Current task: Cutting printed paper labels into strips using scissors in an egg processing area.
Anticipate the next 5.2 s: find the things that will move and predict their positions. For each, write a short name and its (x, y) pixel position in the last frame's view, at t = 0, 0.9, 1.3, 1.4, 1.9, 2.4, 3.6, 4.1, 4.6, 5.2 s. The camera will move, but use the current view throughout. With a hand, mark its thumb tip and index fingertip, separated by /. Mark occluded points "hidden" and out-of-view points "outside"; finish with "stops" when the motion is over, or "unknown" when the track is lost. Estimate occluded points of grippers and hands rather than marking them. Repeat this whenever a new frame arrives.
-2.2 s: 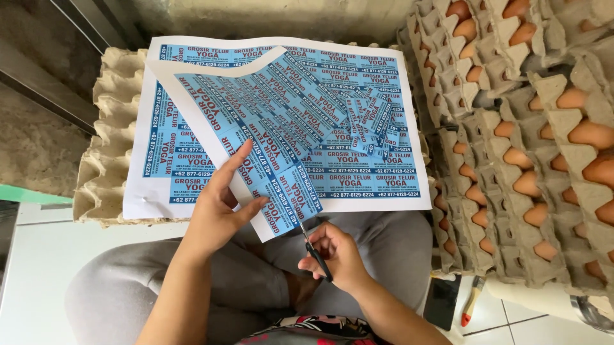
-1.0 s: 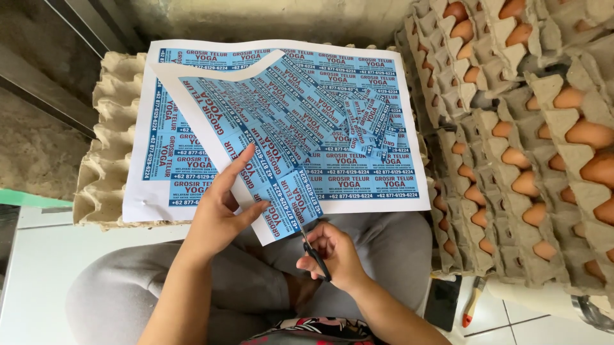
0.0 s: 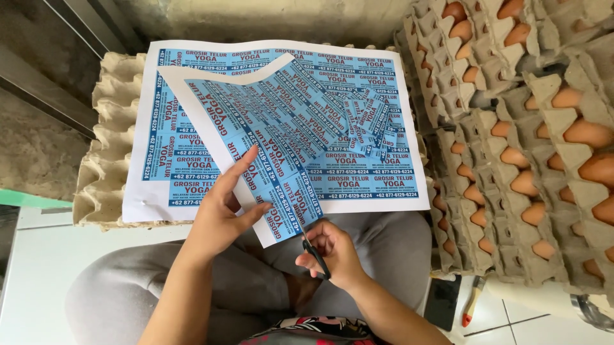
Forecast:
partly cut sheet of blue labels: (259, 129) (264, 131) (264, 130) (264, 130) (266, 131) (266, 132) (268, 134) stops
left hand: (267, 207)/(255, 151) (269, 209)/(260, 154) (269, 210)/(259, 153) (269, 210)/(258, 153) (272, 212)/(263, 155) (271, 212)/(262, 154) (275, 217)/(268, 159) (278, 220)/(273, 161) stops
right hand: (296, 261)/(309, 243) (297, 260)/(306, 240) (296, 260)/(306, 240) (296, 260)/(307, 240) (299, 258)/(305, 234) (297, 258)/(306, 237) (297, 257)/(303, 227) stops

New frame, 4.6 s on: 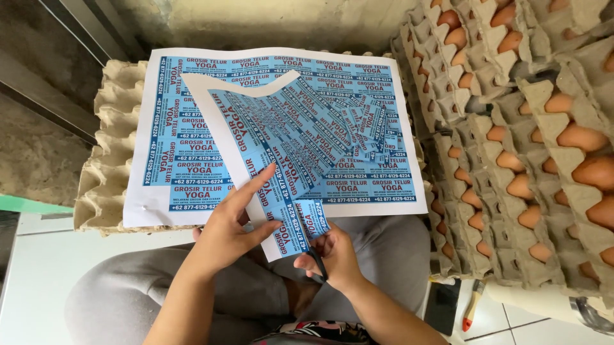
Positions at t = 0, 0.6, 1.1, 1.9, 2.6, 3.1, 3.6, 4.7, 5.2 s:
black-handled scissors: (311, 251) (311, 250) (325, 244) (380, 170) (374, 197) (353, 218) (358, 216) (463, 219) (457, 209)
partly cut sheet of blue labels: (269, 141) (270, 141) (264, 139) (239, 122) (211, 131) (194, 156) (200, 213) (338, 188) (347, 181)
small blue label: (313, 217) (311, 219) (321, 215) (376, 129) hidden hidden hidden hidden hidden
left hand: (277, 226)/(273, 168) (277, 226)/(275, 169) (266, 214)/(253, 157) (235, 186)/(218, 145) (225, 197)/(196, 148) (230, 233)/(201, 172) outside/(162, 281) (256, 233)/(272, 190) (265, 214)/(282, 177)
right hand: (294, 262)/(301, 231) (293, 259)/(301, 229) (315, 256)/(318, 237) (389, 159)/(359, 154) (363, 203)/(356, 176) (335, 247)/(341, 198) (350, 234)/(336, 200) (437, 215)/(451, 203) (434, 204)/(456, 194)

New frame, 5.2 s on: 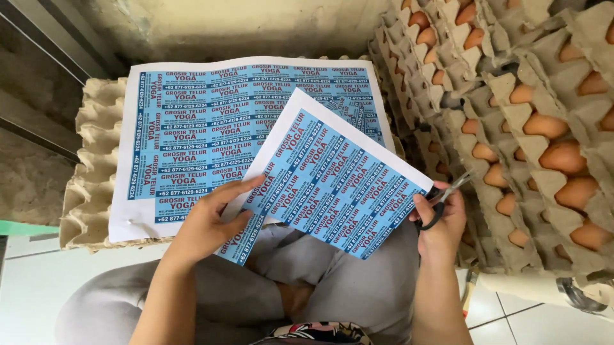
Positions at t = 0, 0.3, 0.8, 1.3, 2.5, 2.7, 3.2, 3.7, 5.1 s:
black-handled scissors: (438, 200) (440, 203) (373, 243) (339, 252) (322, 260) (316, 254) (314, 251) stops
partly cut sheet of blue labels: (328, 180) (314, 182) (315, 179) (319, 174) (317, 181) stops
left hand: (248, 217)/(262, 181) (246, 216)/(261, 182) (248, 218)/(261, 187) (251, 220)/(264, 188) (252, 228)/(266, 193) (252, 230)/(265, 193) (254, 231)/(267, 196) (253, 230)/(267, 195) (255, 235)/(268, 200)
right hand: (416, 197)/(437, 186) (415, 202)/(457, 193) (365, 272)/(357, 217) (349, 293)/(319, 231) (325, 281)/(317, 255) (324, 270)/(316, 251) (320, 266)/(314, 249) (320, 267)/(314, 249) (313, 272)/(306, 247)

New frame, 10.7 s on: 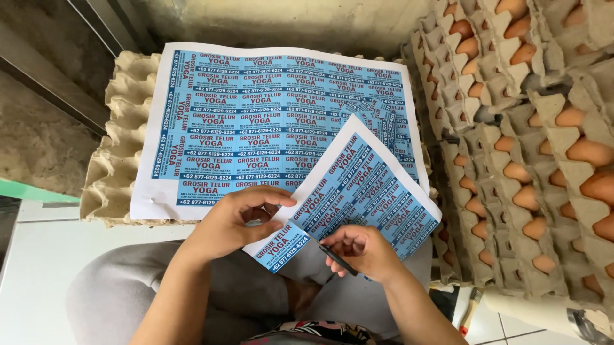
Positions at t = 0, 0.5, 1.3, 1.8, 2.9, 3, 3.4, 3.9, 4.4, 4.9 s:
black-handled scissors: (326, 251) (324, 251) (324, 251) (322, 251) (325, 256) (324, 255) (357, 289) (430, 271) (423, 260) (394, 231)
partly cut sheet of blue labels: (361, 195) (364, 196) (364, 197) (364, 198) (369, 202) (369, 202) (356, 198) (245, 148) (245, 133) (245, 133)
blue label with white margin: (279, 246) (280, 249) (280, 251) (281, 251) (287, 259) (288, 260) (276, 262) (176, 186) (182, 244) (333, 209)
left hand: (279, 227)/(293, 203) (280, 230)/(296, 206) (281, 231)/(297, 207) (282, 232)/(298, 208) (290, 239)/(306, 214) (289, 239)/(305, 214) (278, 240)/(293, 206) (158, 168)/(149, 121) (178, 216)/(181, 175) (302, 214)/(300, 195)
right hand: (329, 266)/(323, 246) (326, 270)/(322, 246) (327, 268)/(321, 246) (325, 265)/(319, 245) (324, 262)/(320, 251) (323, 264)/(321, 251) (364, 299)/(352, 281) (444, 274)/(420, 261) (421, 268)/(414, 249) (386, 253)/(385, 207)

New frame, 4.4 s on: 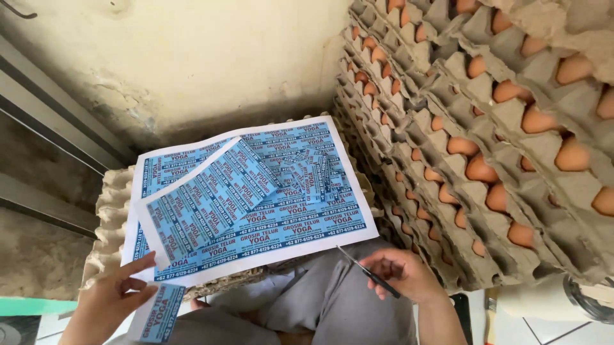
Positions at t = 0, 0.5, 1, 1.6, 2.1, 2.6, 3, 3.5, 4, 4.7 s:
black-handled scissors: (370, 274) (324, 253) (343, 220) (301, 223) (296, 227) (289, 286) (284, 288) stops
blue label with white margin: (157, 312) (266, 249) (306, 242) (267, 244) (253, 236) (238, 239) (244, 240) stops
left hand: (150, 289)/(151, 253) (241, 259)/(234, 243) (304, 263)/(288, 240) (272, 253)/(269, 244) (262, 255)/(255, 228) (252, 255)/(240, 234) (257, 258)/(246, 234) stops
right hand: (370, 282)/(361, 266) (317, 274)/(315, 235) (324, 232)/(328, 212) (284, 240)/(286, 214) (278, 243)/(284, 216) (275, 299)/(286, 274) (273, 304)/(284, 280) stops

